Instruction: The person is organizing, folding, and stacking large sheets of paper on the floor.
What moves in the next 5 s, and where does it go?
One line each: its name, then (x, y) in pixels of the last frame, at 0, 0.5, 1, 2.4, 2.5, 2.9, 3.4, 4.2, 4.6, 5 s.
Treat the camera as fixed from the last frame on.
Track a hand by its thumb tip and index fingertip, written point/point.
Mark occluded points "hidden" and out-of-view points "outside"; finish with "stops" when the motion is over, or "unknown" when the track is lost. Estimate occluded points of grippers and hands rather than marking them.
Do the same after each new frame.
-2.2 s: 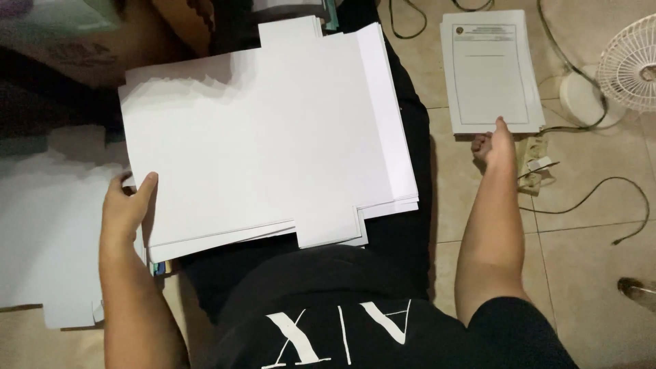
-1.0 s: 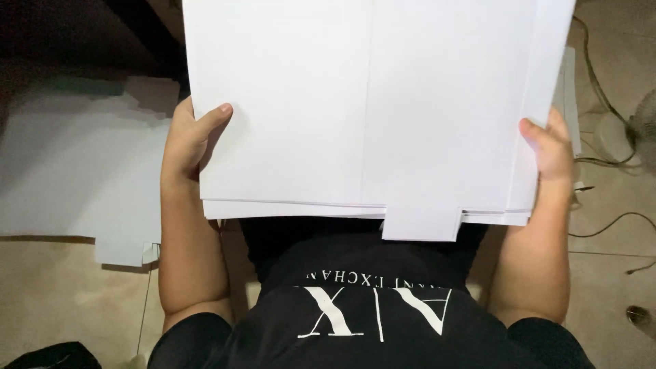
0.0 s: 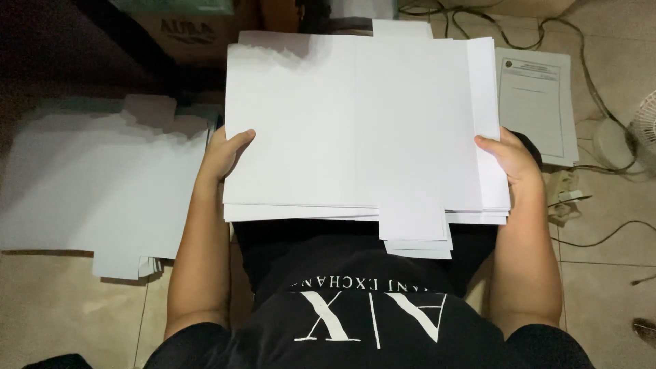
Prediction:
stack of large white die-cut sheets: (364, 128) (350, 131) (342, 133) (367, 75) (367, 73) (363, 76) (381, 94) (362, 128) (350, 122) (351, 121)
left hand: (248, 135)/(249, 126) (242, 149)/(233, 133) (242, 150)/(235, 137) (257, 78)/(255, 74) (258, 75)/(258, 70) (250, 77)/(252, 76) (267, 120)/(262, 110) (265, 159)/(254, 151) (254, 142)/(243, 130) (247, 140)/(238, 127)
right hand: (481, 142)/(478, 128) (464, 149)/(466, 129) (446, 140)/(452, 126) (483, 104)/(481, 88) (481, 103)/(480, 88) (481, 96)/(478, 79) (507, 120)/(505, 98) (473, 127)/(479, 104) (462, 144)/(468, 124) (462, 135)/(467, 117)

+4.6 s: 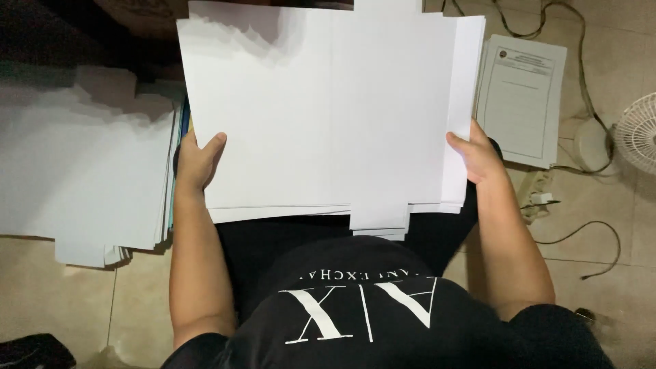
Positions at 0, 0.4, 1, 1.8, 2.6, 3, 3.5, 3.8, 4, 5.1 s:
left hand: (231, 136)/(218, 122) (224, 133)/(214, 119) (225, 126)/(212, 117) (225, 136)/(215, 127) (235, 119)/(225, 113) (226, 125)/(211, 110) (221, 124)/(212, 110) (224, 125)/(202, 96) (337, 158)/(339, 143) (347, 168)/(349, 146)
right hand: (448, 135)/(455, 114) (448, 125)/(454, 106) (440, 125)/(447, 108) (442, 147)/(451, 127) (448, 125)/(454, 111) (445, 122)/(457, 101) (441, 130)/(453, 103) (444, 129)/(460, 105) (437, 133)/(453, 106) (377, 176)/(381, 181)

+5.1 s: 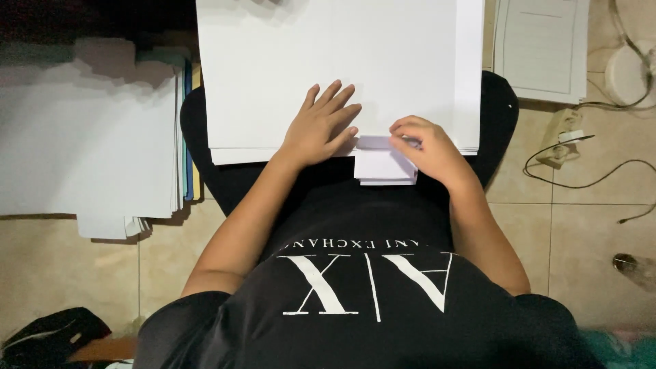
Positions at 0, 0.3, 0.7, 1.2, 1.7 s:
left hand: (358, 132)/(359, 107) (364, 140)/(358, 97) (361, 137)/(357, 96) stops
right hand: (391, 141)/(395, 145) (361, 123)/(363, 103) (381, 116)/(395, 86) (391, 108)/(405, 78) (387, 110)/(400, 79)

